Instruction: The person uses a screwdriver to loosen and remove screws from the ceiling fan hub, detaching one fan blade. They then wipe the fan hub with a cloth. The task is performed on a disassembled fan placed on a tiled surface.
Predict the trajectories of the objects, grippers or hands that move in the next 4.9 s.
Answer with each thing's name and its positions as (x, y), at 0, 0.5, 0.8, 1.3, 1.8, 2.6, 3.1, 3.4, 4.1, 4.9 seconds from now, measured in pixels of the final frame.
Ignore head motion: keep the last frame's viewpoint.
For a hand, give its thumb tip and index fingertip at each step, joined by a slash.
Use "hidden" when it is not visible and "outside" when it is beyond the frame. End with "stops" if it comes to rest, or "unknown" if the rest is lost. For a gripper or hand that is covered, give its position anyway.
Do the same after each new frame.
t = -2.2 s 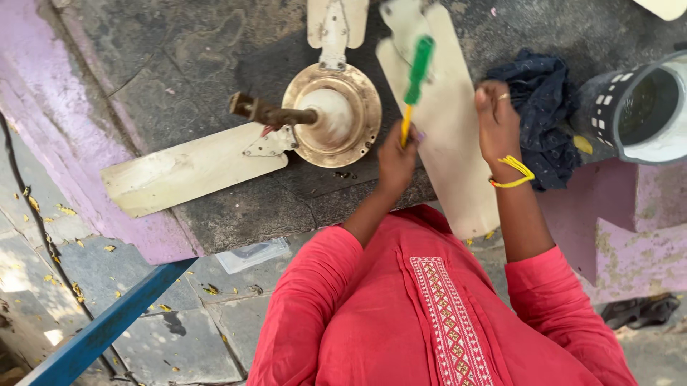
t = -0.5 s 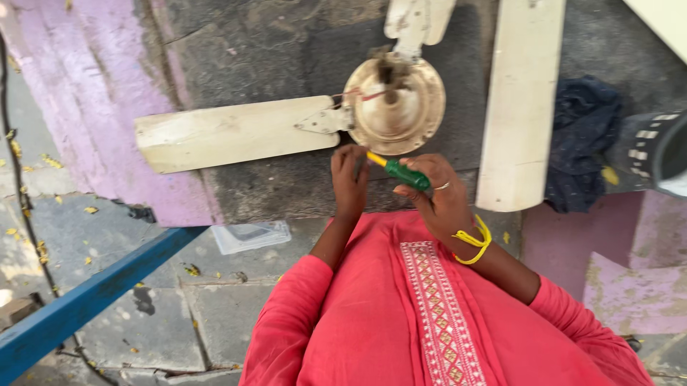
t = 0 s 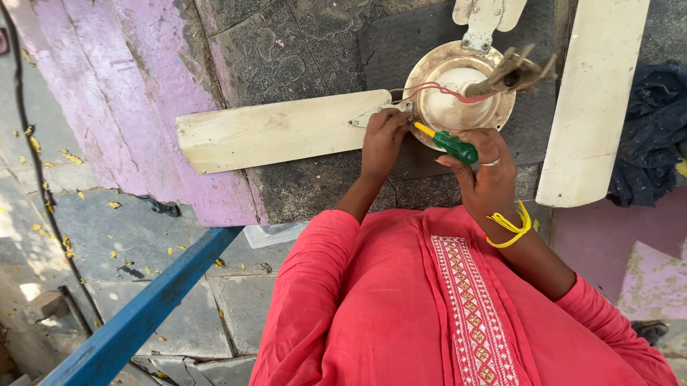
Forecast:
green and yellow screwdriver: (443, 140) (441, 135) (442, 134) (436, 133) (417, 120) (423, 115) (414, 124) (423, 123) stops
right hand: (438, 155)/(463, 135) (446, 148)/(468, 132) (448, 147)/(471, 129) (438, 148)/(459, 128) (442, 128)/(422, 105) (431, 126)/(417, 102) (414, 139)/(408, 115) (436, 131)/(413, 111) (440, 144)/(423, 127) (437, 147)/(430, 133)

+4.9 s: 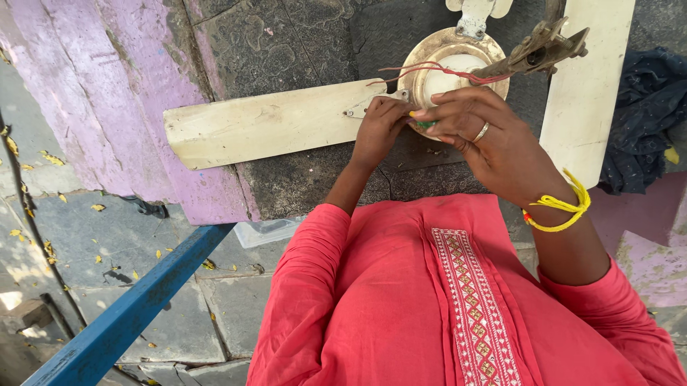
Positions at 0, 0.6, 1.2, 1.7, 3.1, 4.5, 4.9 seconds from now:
green and yellow screwdriver: (424, 119) (436, 124) (434, 128) (435, 133) (429, 143) (490, 148) (507, 165)
small metal screw: hidden hidden hidden hidden hidden (397, 117) (420, 151)
left hand: (410, 120)/(411, 105) (407, 120)/(412, 107) (407, 120)/(408, 109) (408, 121)/(409, 112) (405, 125)/(405, 117) (392, 118)/(392, 110) (415, 159)/(414, 148)
right hand: (440, 145)/(433, 131) (447, 146)/(456, 133) (442, 156)/(452, 135) (440, 160)/(451, 137) (441, 167)/(460, 139) (493, 159)/(546, 152) (517, 167)/(565, 169)

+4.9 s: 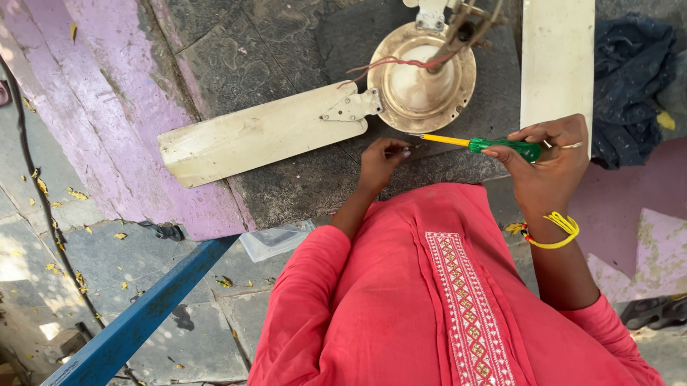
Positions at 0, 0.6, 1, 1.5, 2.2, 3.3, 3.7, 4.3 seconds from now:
green and yellow screwdriver: (478, 145) (510, 158) (535, 164) (545, 108) outside outside outside outside
left hand: (404, 156)/(402, 146) (403, 154)/(394, 142) (442, 114)/(422, 92) (402, 117)/(396, 117) (446, 39)/(456, 22) (454, 42)/(456, 30) (451, 43)/(456, 33) (447, 49)/(451, 36)
right hand: (487, 145)/(532, 140) (521, 159)/(563, 158) (541, 167)/(577, 171) (541, 105)/(586, 96) outside (499, 14)/outside outside outside

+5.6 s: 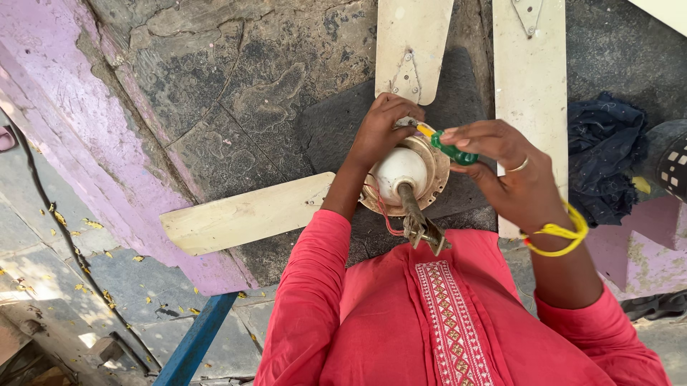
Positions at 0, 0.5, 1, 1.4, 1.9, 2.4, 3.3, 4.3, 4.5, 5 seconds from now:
green and yellow screwdriver: (442, 142) (453, 135) (454, 140) (454, 134) (449, 133) (470, 125) (502, 116) (457, 224) (433, 248) (447, 241)
left hand: (415, 133)/(419, 117) (417, 133)/(416, 120) (419, 134)/(417, 124) (417, 133)/(419, 122) (413, 129)/(416, 119) (411, 126)/(413, 115) (402, 117)/(413, 103) (342, 200)/(345, 197) (375, 202)/(376, 197) (358, 200)/(361, 193)
right hand: (455, 164)/(461, 142) (467, 150)/(470, 139) (447, 155)/(454, 137) (456, 145)/(466, 114) (461, 148)/(461, 125) (490, 137)/(506, 119) (524, 127)/(548, 110) (471, 230)/(490, 227) (443, 253)/(458, 253) (460, 244)/(474, 244)

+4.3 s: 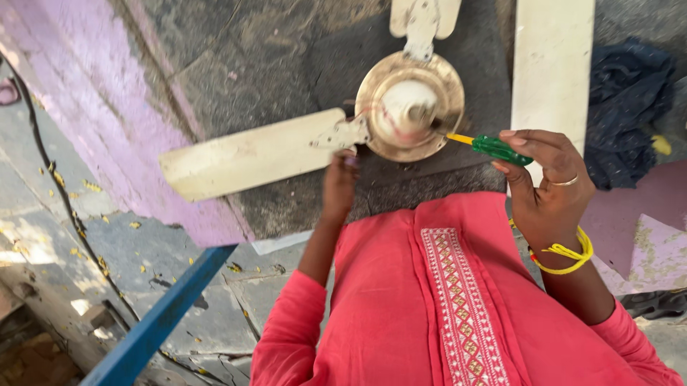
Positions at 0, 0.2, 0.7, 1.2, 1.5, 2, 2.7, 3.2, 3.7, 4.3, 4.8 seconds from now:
green and yellow screwdriver: (481, 144) (452, 175) (468, 167) (445, 45) (427, 26) (433, 22) (420, 21) (412, 12) (434, 18) (422, 18) (421, 12)
left hand: (352, 158)/(355, 155) (386, 166)/(386, 161) (369, 157)/(372, 150) (369, 69)/(370, 58) (406, 62)/(409, 41) (407, 61)/(409, 44) (408, 64)/(411, 44) stops
right hand: (495, 153)/(518, 140) (462, 182)/(480, 175) (482, 171)/(499, 165) (466, 54)/(498, 37) (442, 44)/(463, 17) (448, 44)/(474, 13) (441, 45)/(452, 12) (420, 43)/(431, 20) (429, 48)/(447, 11) (438, 47)/(446, 12) (441, 37)/(447, 20)

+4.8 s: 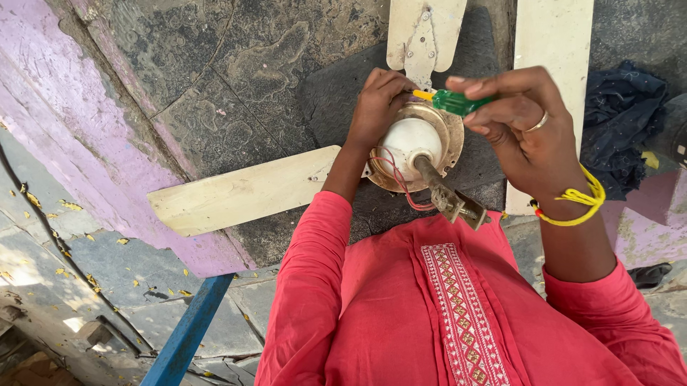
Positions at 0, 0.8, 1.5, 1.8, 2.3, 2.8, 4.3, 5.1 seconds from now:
green and yellow screwdriver: (444, 100) (449, 106) (443, 105) (448, 109) (455, 109) (455, 114) (464, 97) (463, 89)
right hand: (464, 123)/(474, 116) (457, 117)/(478, 103) (462, 136)/(462, 123) (458, 139)/(468, 124) (469, 151)/(471, 124) (444, 153)/(478, 113) (469, 120)/(493, 97) (476, 119)/(475, 96)

